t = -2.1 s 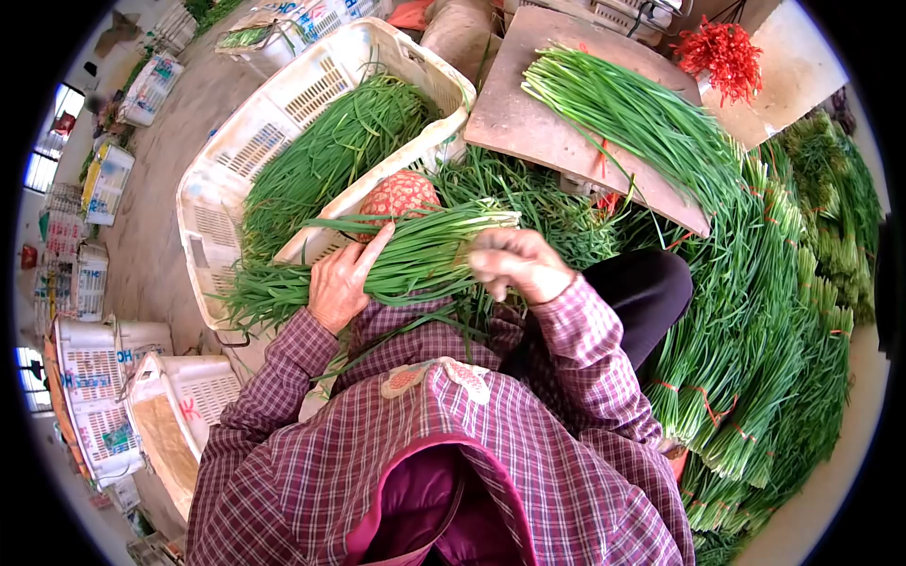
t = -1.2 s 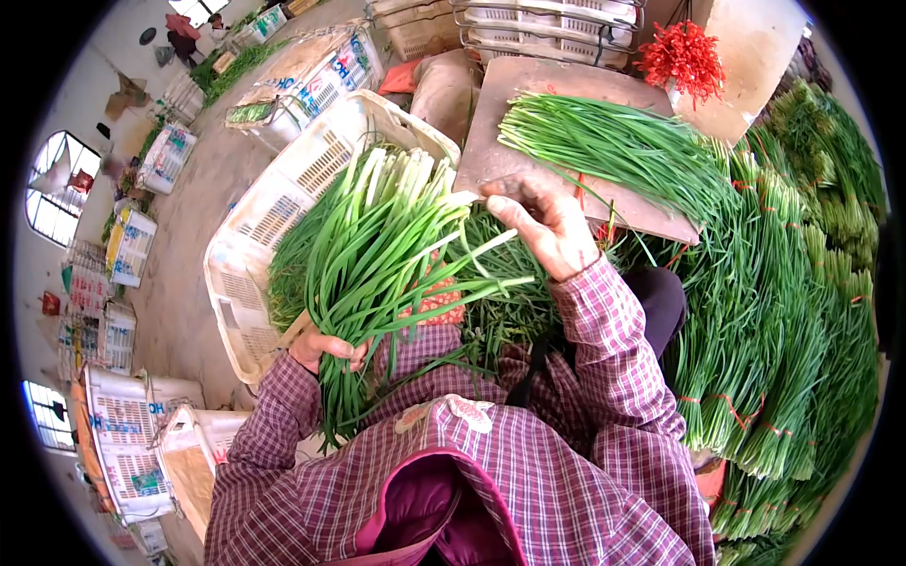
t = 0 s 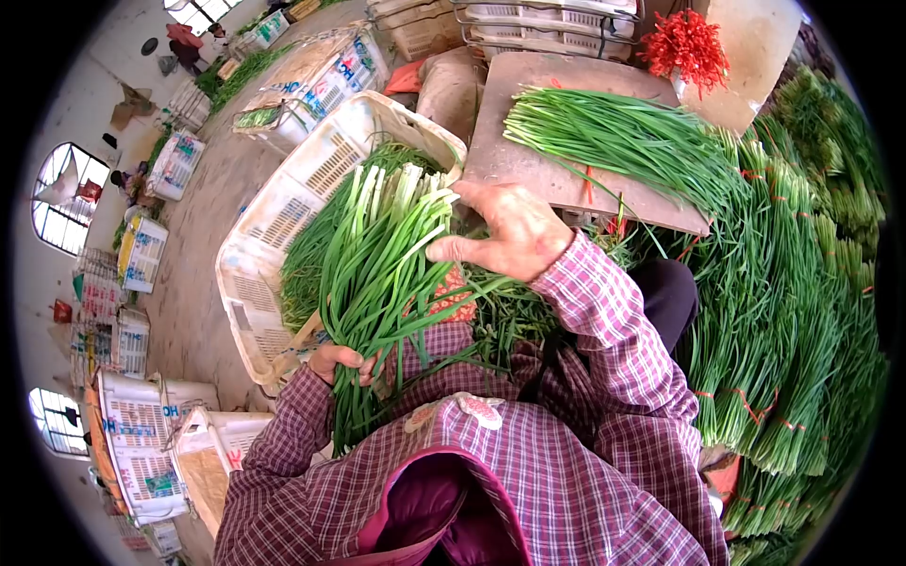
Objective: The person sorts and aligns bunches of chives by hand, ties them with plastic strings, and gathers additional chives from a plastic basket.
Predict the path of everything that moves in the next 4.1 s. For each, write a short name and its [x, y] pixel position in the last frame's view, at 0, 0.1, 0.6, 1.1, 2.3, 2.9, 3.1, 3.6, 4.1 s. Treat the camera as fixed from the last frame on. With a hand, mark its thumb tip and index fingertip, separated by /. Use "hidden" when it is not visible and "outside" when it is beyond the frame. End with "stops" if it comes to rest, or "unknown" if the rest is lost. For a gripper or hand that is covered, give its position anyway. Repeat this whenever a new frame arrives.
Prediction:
bunch of green chives: [377, 276] [377, 277] [368, 279] [376, 277] [381, 254] [486, 263] [466, 272] [394, 287] [388, 278]
left hand: [354, 358]/[385, 338] [354, 358]/[383, 339] [348, 354]/[376, 339] [354, 350]/[380, 337] [376, 328]/[393, 315] [489, 357]/[486, 273] [381, 325]/[410, 270] [375, 227]/[373, 174] [363, 219]/[368, 184]
right hand: [433, 251]/[451, 202] [445, 234]/[456, 215] [614, 111]/[611, 107] [431, 232]/[448, 202] [466, 227]/[477, 185] [508, 162]/[490, 162] [479, 168]/[453, 168] [371, 198]/[381, 162] [353, 214]/[360, 175]

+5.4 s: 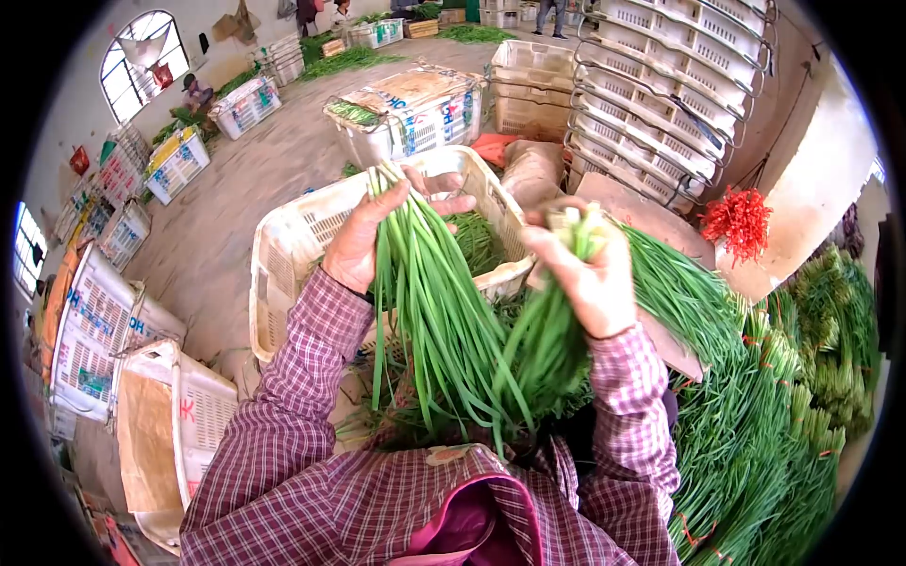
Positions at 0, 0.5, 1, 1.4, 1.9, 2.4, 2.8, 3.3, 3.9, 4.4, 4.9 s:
bunch of green chives: [474, 318] [480, 320] [475, 333] [480, 346] [489, 349] [445, 291] [468, 316] [474, 332] [420, 219] [424, 167] [453, 347]
left hand: [399, 178]/[416, 177] [488, 228]/[491, 218] [458, 209]/[467, 210] [478, 248]/[494, 228] [502, 259]/[516, 255] [352, 142]/[361, 129] [417, 175]/[442, 160] [424, 191]/[450, 179] [306, 92]/[322, 94] [414, 5]/outside [520, 427]/[522, 421]
right hand: [526, 235]/[532, 229] [498, 256]/[507, 241] [543, 218]/[562, 199] [491, 240]/[498, 212] [482, 257]/[495, 196] [585, 345]/[587, 311] [496, 289]/[503, 251] [501, 282]/[479, 277] [609, 298]/[614, 275] [458, 341]/[457, 314] [575, 375]/[575, 362]

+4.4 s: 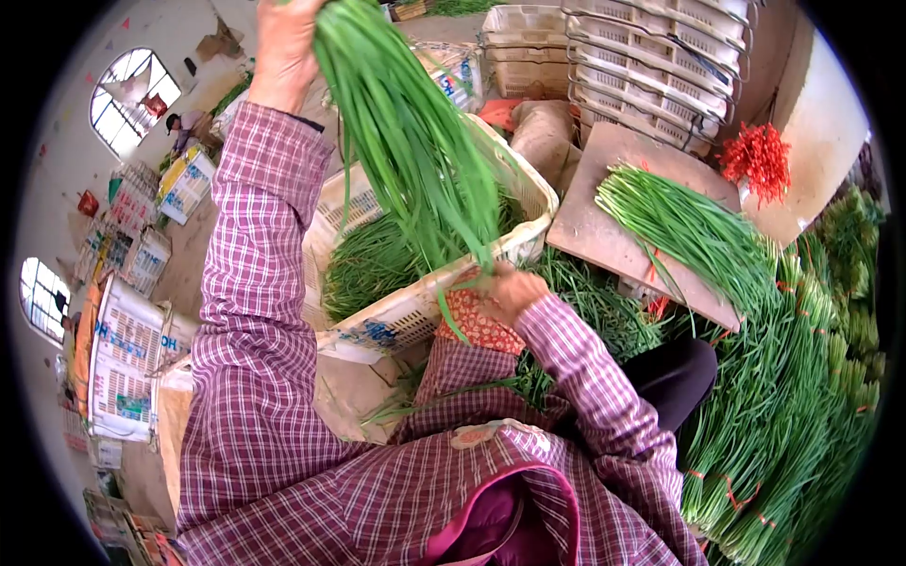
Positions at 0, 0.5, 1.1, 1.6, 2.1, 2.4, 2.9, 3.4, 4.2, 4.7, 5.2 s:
bunch of green chives: [403, 127] [478, 315] [465, 313] [468, 314] [586, 275] [694, 200] [670, 259] [623, 279] [621, 284] [631, 278] [624, 277]
left hand: outside [554, 393]/[555, 386] [558, 405]/[563, 399] [567, 409]/[563, 398] [595, 280]/[597, 255] [770, 170]/[774, 138] [723, 224]/[723, 203] [683, 252]/[698, 217] [672, 258]/[684, 231] [679, 252]/[691, 222] [678, 249]/[682, 225]
right hand: [479, 308]/[476, 280] [606, 332]/[605, 319] [497, 297]/[508, 291] [540, 303]/[529, 310] [573, 312]/[602, 235] [636, 282]/[696, 135] [716, 271]/[723, 251] [714, 234]/[717, 233] [733, 230]/[734, 229] [712, 237]/[716, 233] [713, 262]/[702, 266]

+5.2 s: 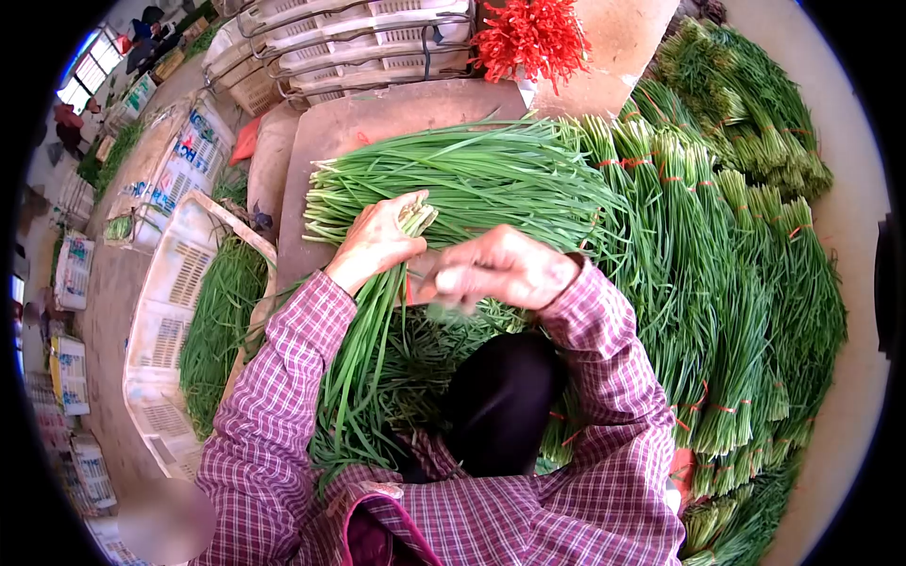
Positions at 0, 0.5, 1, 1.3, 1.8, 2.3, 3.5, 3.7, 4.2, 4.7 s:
bunch of green chives: [365, 325] [364, 327] [358, 328] [359, 333] [361, 333] [355, 325] [265, 360] [332, 315] [403, 269] [409, 272]
left hand: [421, 245]/[425, 199] [418, 247]/[420, 179] [410, 248]/[411, 187] [409, 249]/[410, 186] [411, 248]/[410, 187] [401, 242]/[395, 171] [245, 212]/[261, 108] [400, 226]/[424, 158] [461, 207]/[474, 153] [464, 210]/[473, 166]
right hand: [444, 285]/[433, 292] [444, 171]/[440, 142] [446, 156]/[439, 141] [449, 177]/[442, 173] [430, 179]/[442, 171] [440, 166]/[445, 160] [322, 390]/[300, 260] [525, 154]/[521, 134] [527, 209]/[516, 196] [549, 168]/[546, 156]

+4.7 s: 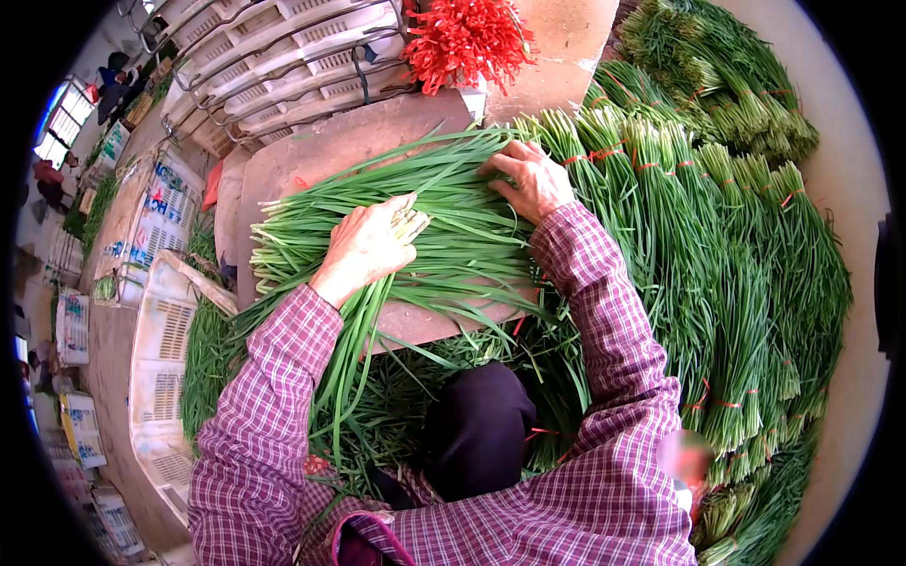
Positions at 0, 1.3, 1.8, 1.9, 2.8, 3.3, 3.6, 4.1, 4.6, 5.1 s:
bunch of green chives: [354, 325] [359, 328] [361, 326] [361, 326] [273, 354] [39, 282] [311, 202] [344, 255] [295, 260] [279, 260]
left hand: [401, 252]/[407, 199] [407, 255]/[407, 205] [407, 254]/[410, 195] [406, 252]/[404, 179] [305, 243]/[301, 148] unknown
right hand: [496, 184]/[490, 171] [461, 154]/[468, 154] [451, 167]/[463, 162] [453, 168]/[464, 163] [358, 377]/[378, 187] unknown

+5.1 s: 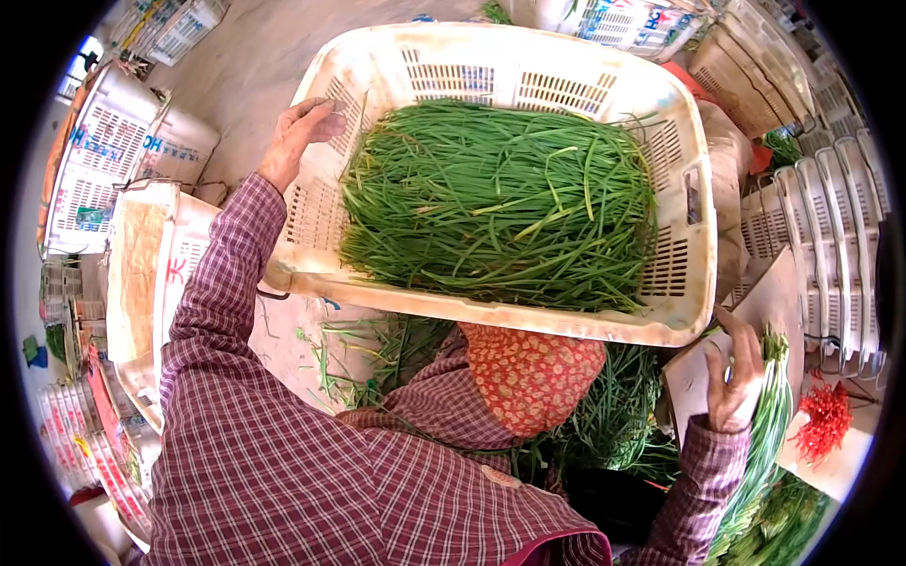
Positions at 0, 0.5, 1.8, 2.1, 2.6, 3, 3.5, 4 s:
handful of loose chives: hidden hidden [589, 245] [590, 238] [599, 250] [587, 291] [595, 267] [600, 252]
left hand: [328, 105]/[337, 105] [551, 207]/[549, 203] [595, 260]/[617, 229] [598, 255]/[612, 234] [618, 273]/[623, 228] [587, 300]/[618, 281] [614, 274]/[634, 235] [613, 222]/[631, 180]
right hand: [709, 342]/[723, 311] [654, 371]/[660, 350] [640, 391]/[651, 371] stops

